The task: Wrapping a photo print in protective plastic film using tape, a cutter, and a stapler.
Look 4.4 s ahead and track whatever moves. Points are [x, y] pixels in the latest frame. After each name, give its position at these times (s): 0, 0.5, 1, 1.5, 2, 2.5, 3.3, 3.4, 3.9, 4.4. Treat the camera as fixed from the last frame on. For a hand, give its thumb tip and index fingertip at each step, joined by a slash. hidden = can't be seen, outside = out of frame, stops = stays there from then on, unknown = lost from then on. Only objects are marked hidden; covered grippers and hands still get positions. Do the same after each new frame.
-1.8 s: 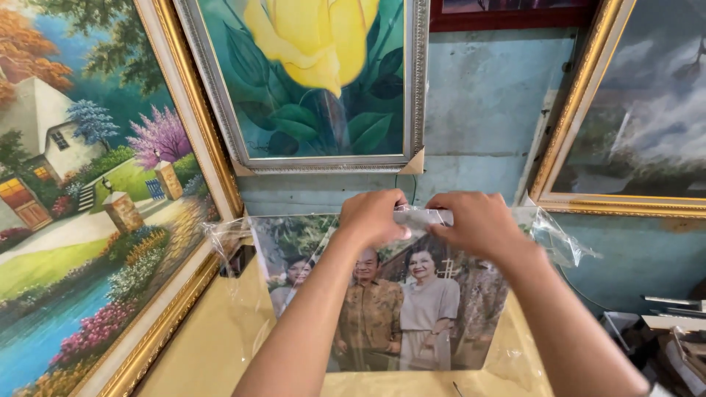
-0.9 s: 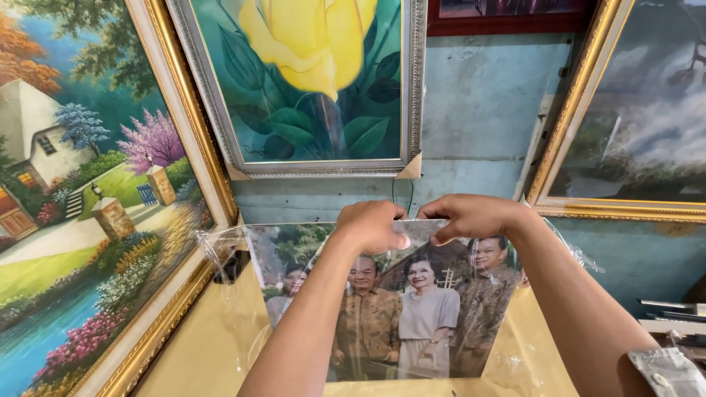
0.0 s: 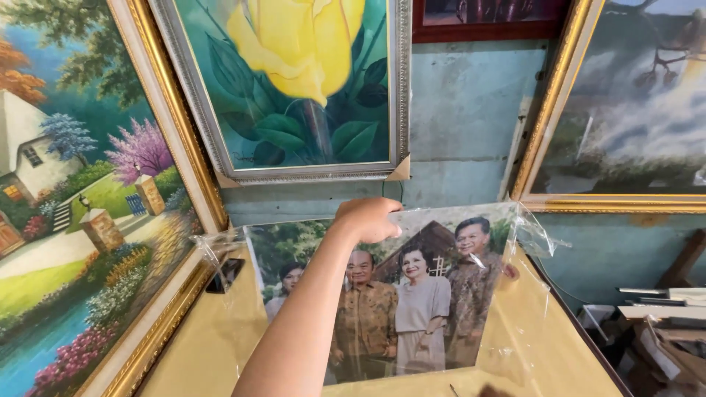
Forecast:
family photo print in clear plastic film: [382, 302] [381, 308] [371, 316] [371, 317] [368, 314] [369, 309] [369, 296] [370, 291] [371, 284] [371, 283]
screwdriver with red and grey handle: [456, 393] [493, 261] [467, 250] [462, 211] [472, 220] [461, 246] [443, 251] [436, 249] [426, 242] [428, 240]
left hand: [400, 230]/[402, 207] [403, 235]/[404, 213] [399, 240]/[406, 222] [396, 240]/[406, 224] [395, 227]/[402, 224] [401, 224]/[402, 223] [393, 216]/[394, 225] [392, 213]/[376, 221] [389, 205]/[398, 221] [390, 205]/[402, 207]
right hand: [462, 315]/[472, 316] [469, 259]/[479, 255] [440, 240]/[458, 241] [435, 215]/[447, 212] [438, 215]/[449, 216] [443, 253]/[442, 245] [424, 248]/[432, 240] [438, 252]/[435, 251] [409, 229]/[413, 226] [413, 225]/[419, 230]

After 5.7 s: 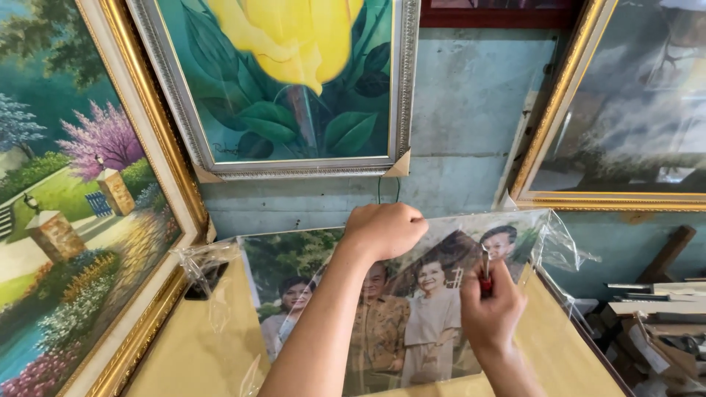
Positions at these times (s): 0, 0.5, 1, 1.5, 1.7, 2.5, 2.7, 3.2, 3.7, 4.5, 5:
family photo print in clear plastic film: [390, 313] [389, 310] [386, 310] [398, 316] [399, 318] [372, 306] stops
screwdriver with red and grey handle: [487, 280] outside outside stops
black-handled scissors: hidden outside outside outside [443, 335] [414, 253] [407, 251] [417, 248] [406, 293] [401, 310] [400, 310]
left hand: [417, 222]/[402, 236] [430, 232]/[406, 227] [420, 226]/[410, 213] [435, 218]/[425, 220] [436, 217]/[427, 228] [434, 220]/[425, 240] [424, 216]/[410, 247] [434, 232]/[426, 246] [417, 214]/[416, 211] [411, 219]/[407, 218] [410, 220]/[408, 219]
right hand: [475, 278]/[473, 291] outside outside outside/[423, 390] [445, 356]/[444, 332] [394, 277]/[418, 255] [392, 285]/[417, 256] [412, 258]/[424, 235] [430, 261]/[431, 268] [419, 246]/[418, 275] [421, 246]/[417, 276]

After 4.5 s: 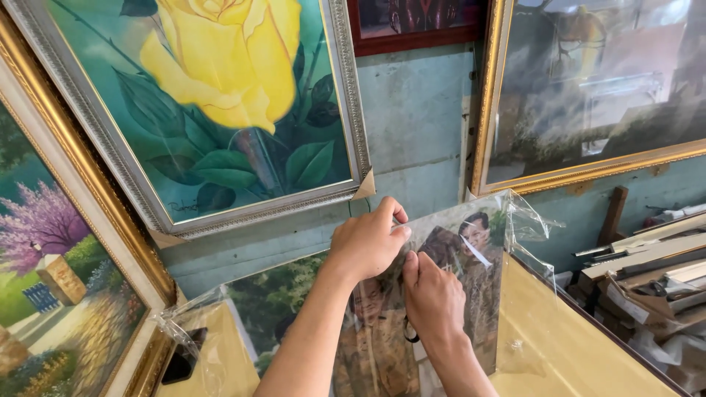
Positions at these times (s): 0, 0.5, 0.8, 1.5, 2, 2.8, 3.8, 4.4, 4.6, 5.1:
family photo print in clear plastic film: [384, 329] [384, 328] [387, 326] [389, 325] [398, 336] [429, 349] [449, 363] [431, 347] [423, 345] [416, 339]
black-handled scissors: [411, 325] [412, 326] [417, 327] [428, 285] [454, 319] hidden hidden hidden hidden hidden
left hand: [401, 227]/[397, 228] [401, 229]/[398, 229] [396, 228]/[399, 227] [392, 221]/[394, 223] [410, 231]/[410, 226] [440, 240]/[434, 225] [470, 234]/[462, 246] [436, 272]/[427, 249] [435, 265]/[423, 228] [434, 249]/[419, 228]
right hand: [413, 254]/[419, 284] [415, 254]/[418, 286] [420, 251]/[428, 284] [436, 241]/[423, 250] [455, 240]/[438, 251] [475, 247]/[475, 243] [482, 261]/[473, 256] [461, 259]/[456, 229] stops

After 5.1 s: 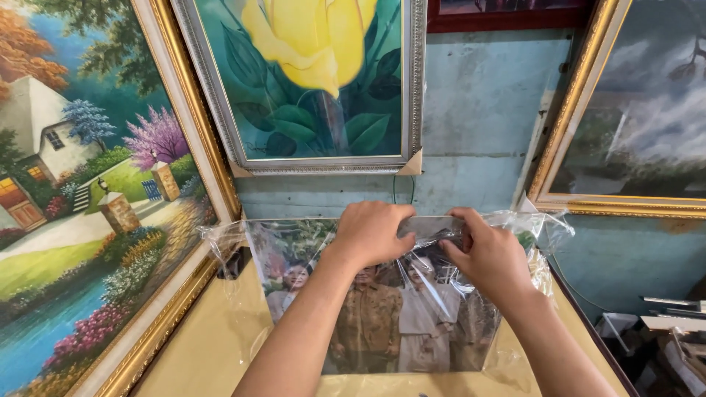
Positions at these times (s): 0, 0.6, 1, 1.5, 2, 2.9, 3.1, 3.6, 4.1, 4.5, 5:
family photo print in clear plastic film: [382, 300] [384, 299] [386, 302] [370, 286] [353, 328] outside outside outside outside outside outside
screwdriver with red and grey handle: outside outside outside outside outside outside outside [443, 377] [374, 383] [380, 374] [376, 385]
black-handled scissors: hidden [525, 261] [550, 203] hidden hidden outside stops
left hand: [415, 232]/[414, 211] [410, 246]/[415, 207] [397, 241]/[418, 188] [392, 267]/[368, 236] [422, 318]/[403, 292] outside outside outside outside stops
right hand: [447, 248]/[452, 218] [447, 243]/[450, 208] [461, 224]/[455, 212] [446, 213]/[452, 216] [461, 296]/[463, 297] outside/[470, 393] outside [446, 386]/[461, 382] [375, 391]/[398, 388] [381, 390]/[398, 387] [378, 396]/[395, 393]

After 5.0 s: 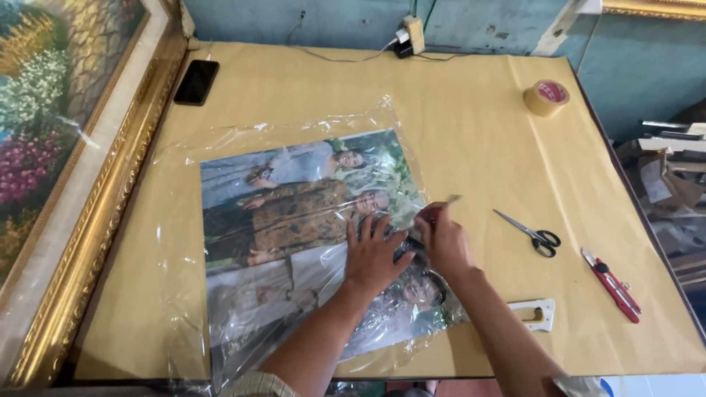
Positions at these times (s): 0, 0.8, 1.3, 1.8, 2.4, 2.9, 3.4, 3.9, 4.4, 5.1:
family photo print in clear plastic film: [316, 245] [317, 238] [319, 240] [321, 239] [325, 239] [328, 240] [327, 243] [323, 243] [344, 211] [448, 80]
screwdriver with red and grey handle: [435, 212] [466, 206] [435, 215] [450, 201] [485, 216] [484, 215] [483, 217] [483, 217] hidden hidden
left hand: [412, 248]/[404, 231] [409, 251]/[411, 214] [411, 250]/[406, 209] [414, 251]/[406, 210] [419, 242]/[420, 231] [426, 254]/[425, 232] [350, 239]/[341, 211] [355, 236]/[353, 210] [368, 170]/[351, 141] outside
right hand: [414, 220]/[430, 216] [433, 211]/[448, 209] [416, 220]/[436, 213] [431, 211]/[445, 207] [474, 235]/[495, 225] [477, 236]/[497, 223] [473, 268]/[473, 262] [442, 229]/[450, 217] [454, 147]/[444, 158] outside

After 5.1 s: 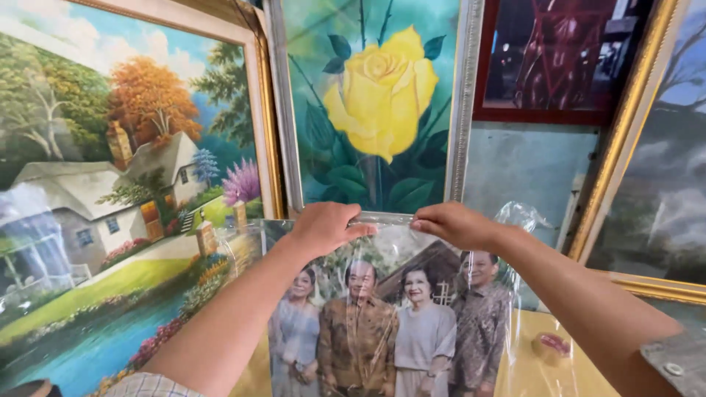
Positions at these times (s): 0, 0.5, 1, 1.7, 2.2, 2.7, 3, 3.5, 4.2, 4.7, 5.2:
family photo print in clear plastic film: [384, 320] [368, 365] [363, 372] [365, 363] stops
left hand: [375, 230]/[350, 229] [350, 265]/[322, 284] [344, 288]/[326, 285] [213, 285]/[219, 288] [299, 249]/[306, 225] [356, 284]/[343, 273] [357, 269]/[352, 273] [354, 261]/[357, 268] [349, 258]/[355, 264] [347, 252]/[355, 258] [344, 252]/[350, 264]
right hand: [419, 224]/[404, 223] [419, 270]/[421, 274] [412, 283]/[405, 281] [413, 289]/[399, 278] [410, 287]/[396, 277] [431, 281]/[428, 282] [427, 266]/[429, 267] [428, 255]/[431, 259] [430, 252]/[428, 253] [434, 249]/[428, 248] [429, 248]/[422, 245]

